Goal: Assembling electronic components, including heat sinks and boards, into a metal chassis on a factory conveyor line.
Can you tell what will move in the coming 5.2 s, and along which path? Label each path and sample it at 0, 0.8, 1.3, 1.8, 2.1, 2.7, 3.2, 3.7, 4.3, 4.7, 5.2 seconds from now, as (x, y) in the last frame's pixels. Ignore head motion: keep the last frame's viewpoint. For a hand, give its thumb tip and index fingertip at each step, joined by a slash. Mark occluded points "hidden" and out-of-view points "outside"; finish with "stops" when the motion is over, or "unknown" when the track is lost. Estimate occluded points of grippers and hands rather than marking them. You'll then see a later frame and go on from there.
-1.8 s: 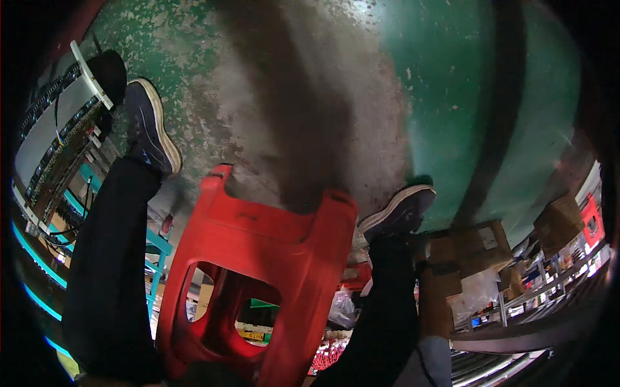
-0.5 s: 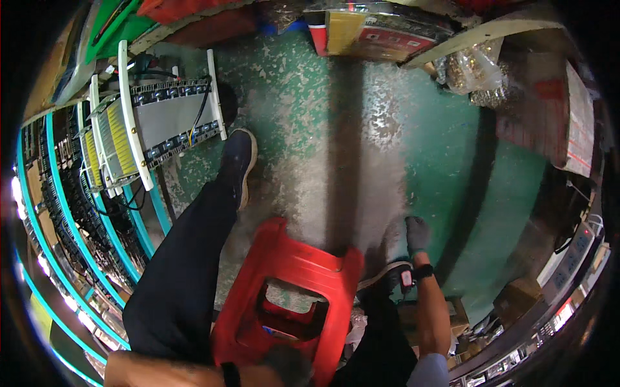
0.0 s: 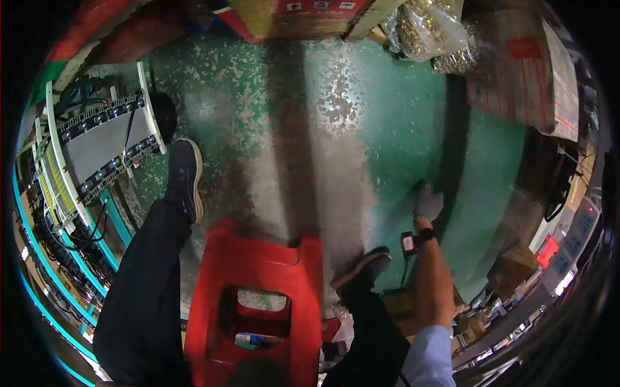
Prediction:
left hand: (289, 361)/(285, 351) (290, 351)/(285, 338) (300, 359)/(295, 345) (288, 348)/(277, 327) (317, 326)/(300, 293) unknown
right hand: (426, 179)/(436, 187) (296, 182)/(291, 180) unknown

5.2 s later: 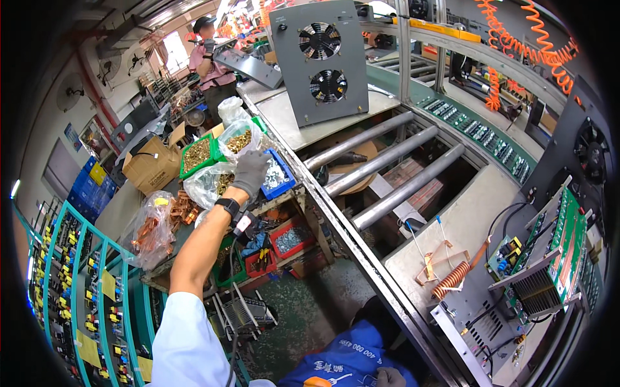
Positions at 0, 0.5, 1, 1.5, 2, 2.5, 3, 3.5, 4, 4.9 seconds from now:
blue bin of silver washers: (275, 174) (280, 182) (286, 172) (282, 163) (275, 166) (274, 169) (279, 179) (276, 169) stops
left hand: (267, 164)/(270, 159) (280, 165)/(281, 166) (284, 155)/(287, 155) (270, 151)/(267, 147) (259, 162)/(257, 166) (259, 167)/(258, 155) (263, 178)/(261, 178) (255, 179)/(254, 174) (263, 167)/(260, 170) (256, 169)/(253, 169)
right hand: (384, 372)/(380, 373) (383, 369)/(380, 369) (383, 358)/(382, 363) (385, 355)/(384, 356) stops

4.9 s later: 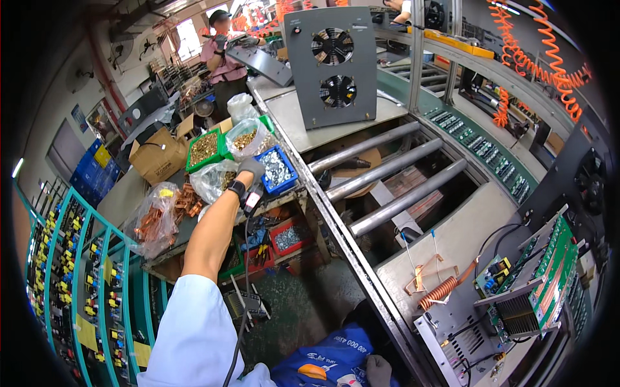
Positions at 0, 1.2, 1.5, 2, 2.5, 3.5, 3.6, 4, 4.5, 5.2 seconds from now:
left hand: (261, 167)/(259, 167) (256, 152)/(253, 146) (251, 142)/(253, 139) (248, 145)/(250, 137) (263, 159)/(272, 149) (264, 157)/(268, 151) (265, 158)/(270, 153) (269, 162)/(271, 163) (266, 161)/(272, 157) (261, 169)/(267, 164)

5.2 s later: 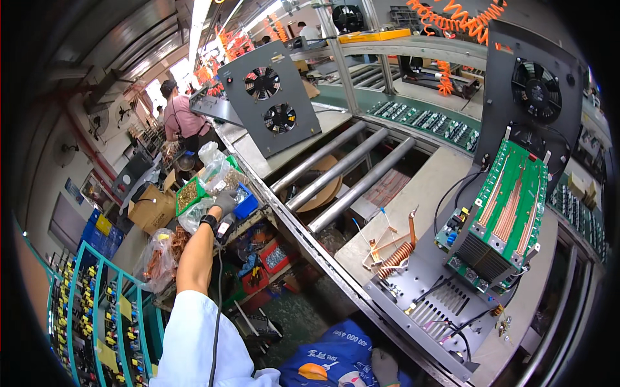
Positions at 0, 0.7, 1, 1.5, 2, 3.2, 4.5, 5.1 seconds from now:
left hand: (232, 200)/(237, 194) (236, 184)/(234, 186) (239, 178)/(236, 188) (243, 180)/(239, 188) (235, 176)/(235, 179) (236, 183)/(234, 188) (239, 189)/(238, 190) (349, 269)/(355, 254)
right hand: (378, 351)/(375, 354) (386, 354)/(386, 359) (377, 348)/(380, 353) (375, 348)/(381, 349) (377, 352)/(381, 353) (380, 356)/(383, 353) (377, 348)/(378, 351) outside

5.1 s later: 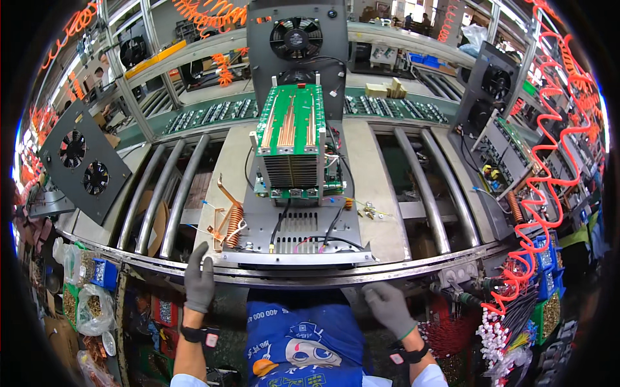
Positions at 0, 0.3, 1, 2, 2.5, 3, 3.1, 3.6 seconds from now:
bent flat copper busbar: (218, 225) (218, 225) (218, 225) (222, 233) (210, 231) (256, 144) (255, 143) (255, 138)
left hand: (207, 260)/(203, 246) (228, 267)/(226, 256) (205, 231)/(204, 226) (225, 233)/(219, 232) (214, 229)/(210, 234) (255, 155)/(260, 156) (254, 151)/(260, 150) (253, 143)/(259, 145)
right hand: (369, 292)/(367, 289) (385, 233)/(384, 227) (370, 220)/(371, 215) (379, 225)/(378, 214) (341, 211)/(340, 203) (276, 141)/(273, 132) (273, 144)/(269, 136) (275, 149)/(269, 141)

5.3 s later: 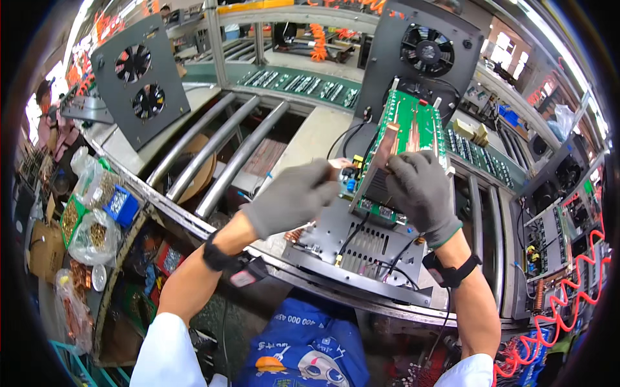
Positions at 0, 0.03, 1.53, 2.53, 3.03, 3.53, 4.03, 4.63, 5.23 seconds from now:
bent flat copper busbar: (386, 147) (386, 148) (379, 155) (366, 158) (362, 155) (347, 148) (330, 150) (345, 152) (346, 155)
copper coil with long leads: (302, 221) (300, 227) (312, 204) (303, 207) (304, 208) (304, 202) (293, 223) (300, 233) (304, 233)
left hand: (333, 186)/(329, 187) (343, 192)/(337, 192) (361, 216)/(354, 205) (357, 211)/(350, 211) (355, 207)/(353, 210) (352, 211)/(352, 207) (342, 187)/(334, 190) (360, 202)/(350, 206) (355, 210)/(349, 213)
right hand: (395, 177)/(392, 161) (395, 177)/(392, 160) (390, 178)/(395, 166) (374, 217)/(378, 220) (374, 216)/(375, 216) (428, 280)/(435, 272) (414, 355)/(422, 349) (454, 321)/(456, 315) (430, 264)/(430, 259)

